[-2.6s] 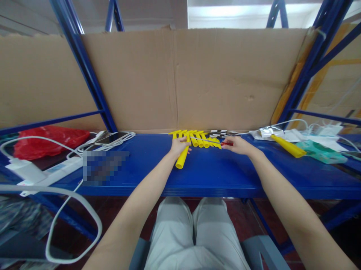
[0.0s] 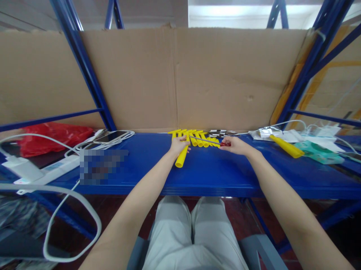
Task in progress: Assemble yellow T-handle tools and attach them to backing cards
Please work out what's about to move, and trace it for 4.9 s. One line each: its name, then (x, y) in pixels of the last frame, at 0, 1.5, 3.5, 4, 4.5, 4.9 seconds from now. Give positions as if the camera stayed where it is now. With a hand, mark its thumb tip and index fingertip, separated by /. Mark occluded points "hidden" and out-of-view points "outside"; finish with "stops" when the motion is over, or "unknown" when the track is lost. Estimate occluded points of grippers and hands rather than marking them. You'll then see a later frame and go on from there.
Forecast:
red-handled screwdriver: (217, 143) (218, 143) (219, 151) stops
right hand: (219, 147)/(223, 147) (222, 148)/(225, 147) (222, 150)/(223, 149) (232, 134)/(231, 136) (238, 133)/(236, 132) (235, 133)/(233, 131)

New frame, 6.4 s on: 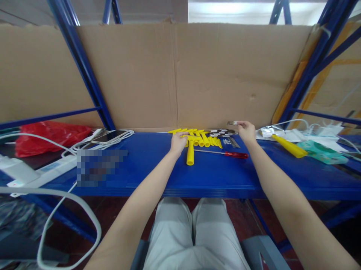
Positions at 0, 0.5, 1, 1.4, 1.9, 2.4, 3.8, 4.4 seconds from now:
yellow T-handle tool: (191, 150) (191, 150) (191, 150) (191, 150) (191, 150) (191, 150) hidden (178, 136)
black and white backing card: (233, 123) (196, 128) (192, 132) (192, 129) (196, 136) (192, 134) (203, 124) (197, 128)
left hand: (185, 137)/(190, 133) (196, 135)/(197, 136) (189, 136)/(189, 132) (189, 135)/(190, 131) (190, 134)/(191, 132) (182, 131)/(185, 129) unknown
right hand: (238, 126)/(234, 123) (205, 140)/(197, 137) (202, 142)/(194, 135) (200, 143)/(192, 141) (207, 134)/(207, 135) (203, 134)/(204, 136) (214, 125)/(215, 129) (210, 128)/(210, 132)

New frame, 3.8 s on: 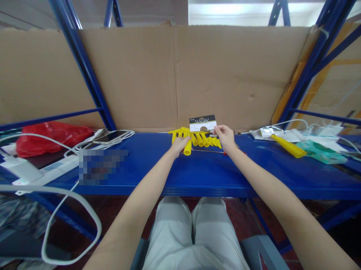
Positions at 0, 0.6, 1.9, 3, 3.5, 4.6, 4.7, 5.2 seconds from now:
yellow T-handle tool: hidden (178, 136) (191, 139) hidden (198, 142) (196, 142) (196, 142) (195, 147)
black and white backing card: (202, 124) (196, 129) (190, 133) (191, 132) (192, 131) (190, 131) (188, 130) (192, 129)
right hand: (213, 125)/(214, 129) (209, 128)/(209, 132) (202, 133)/(204, 136) (202, 132)/(205, 136) (202, 130)/(206, 135) (197, 128)/(203, 133) (196, 128)/(202, 132) (201, 129)/(204, 133)

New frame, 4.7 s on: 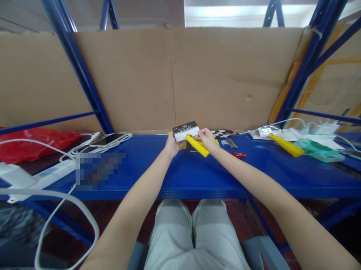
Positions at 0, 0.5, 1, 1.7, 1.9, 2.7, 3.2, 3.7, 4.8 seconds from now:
yellow T-handle tool: (194, 143) (194, 149) (198, 146) (197, 147) (197, 148) (199, 149) (207, 152) (207, 151) (274, 143)
black and white backing card: (186, 131) (190, 130) (198, 127) (197, 128) (196, 129) (196, 130) (196, 132) (196, 131) (260, 127)
left hand: (175, 131)/(184, 131) (176, 128)/(185, 131) (203, 147)/(194, 133) (204, 150)/(193, 127) (205, 151)/(192, 127) (207, 153)/(194, 128) (199, 153)/(196, 129) (198, 151)/(194, 129) (201, 149)/(196, 130)
right hand: (195, 129)/(200, 133) (199, 130)/(203, 134) (207, 127)/(210, 132) (206, 129)/(212, 132) (205, 129)/(211, 133) (196, 140)/(199, 133) (198, 146)/(196, 141) (200, 147)/(193, 141) (264, 138)/(259, 133)

